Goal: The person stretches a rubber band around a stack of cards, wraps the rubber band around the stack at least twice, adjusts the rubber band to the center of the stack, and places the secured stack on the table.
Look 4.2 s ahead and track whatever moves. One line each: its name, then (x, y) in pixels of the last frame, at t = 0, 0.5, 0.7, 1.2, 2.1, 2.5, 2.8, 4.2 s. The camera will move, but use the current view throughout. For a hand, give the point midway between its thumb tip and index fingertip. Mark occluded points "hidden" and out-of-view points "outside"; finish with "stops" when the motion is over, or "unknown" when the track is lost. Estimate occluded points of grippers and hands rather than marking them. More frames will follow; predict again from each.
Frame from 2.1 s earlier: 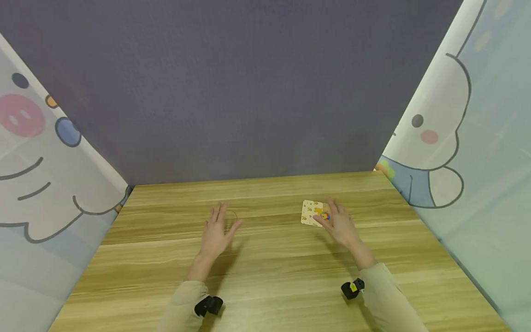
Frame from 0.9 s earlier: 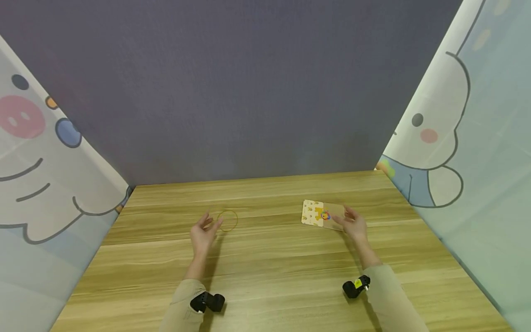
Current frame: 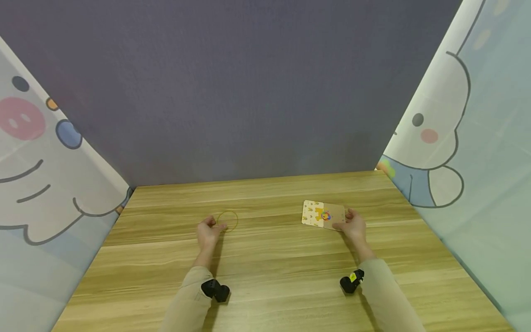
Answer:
stack of cartoon lion cards: (324, 216) (323, 215) (323, 215) (323, 215) (325, 213) (324, 214) (324, 215) (310, 212)
left hand: (215, 225) (216, 228) (217, 227) (218, 229) (215, 228) (216, 228) (217, 229) (234, 224)
right hand: (346, 221) (344, 223) (342, 227) (342, 226) (345, 224) (344, 221) (345, 221) (331, 219)

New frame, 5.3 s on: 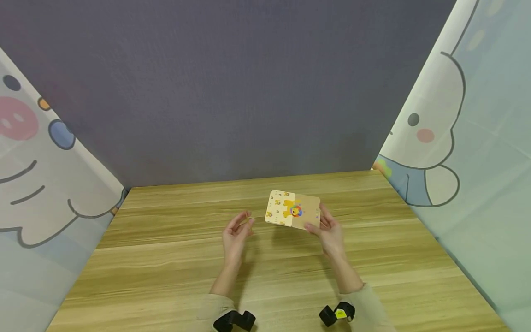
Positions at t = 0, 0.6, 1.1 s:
stack of cartoon lion cards: (293, 210) (285, 213) (279, 217)
right hand: (315, 218) (307, 219) (300, 224)

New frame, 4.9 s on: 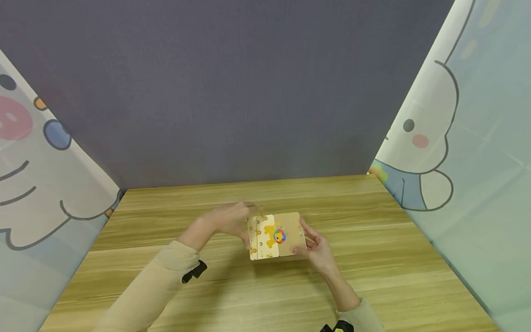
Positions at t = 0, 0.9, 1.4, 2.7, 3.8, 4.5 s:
stack of cartoon lion cards: (276, 236) (282, 231) (282, 229) (286, 209) (277, 209) (274, 213)
yellow rubber band: (256, 236) (261, 231) (261, 229) (266, 207) (257, 209) (256, 213)
left hand: (256, 231) (259, 237) (266, 238) (257, 224) (256, 230) (264, 236)
right hand: (297, 239) (306, 235) (306, 233) (309, 215) (299, 211) (295, 215)

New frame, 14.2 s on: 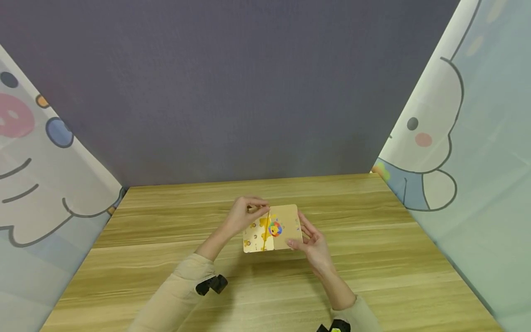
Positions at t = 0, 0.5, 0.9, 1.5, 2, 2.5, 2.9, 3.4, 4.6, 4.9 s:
stack of cartoon lion cards: (272, 229) (275, 221) (279, 216) (279, 210) (280, 210) (277, 212) (277, 212) (275, 214) (279, 216) (280, 217)
yellow rubber band: (266, 230) (270, 221) (273, 216) (273, 210) (275, 210) (275, 212) (274, 212) (275, 214) (279, 216) (279, 217)
left hand: (268, 210) (263, 212) (259, 225) (263, 239) (269, 233) (276, 236) (272, 235) (276, 239) (267, 245) (255, 238)
right hand: (294, 230) (297, 224) (300, 219) (301, 214) (302, 214) (299, 215) (299, 215) (297, 217) (300, 218) (302, 219)

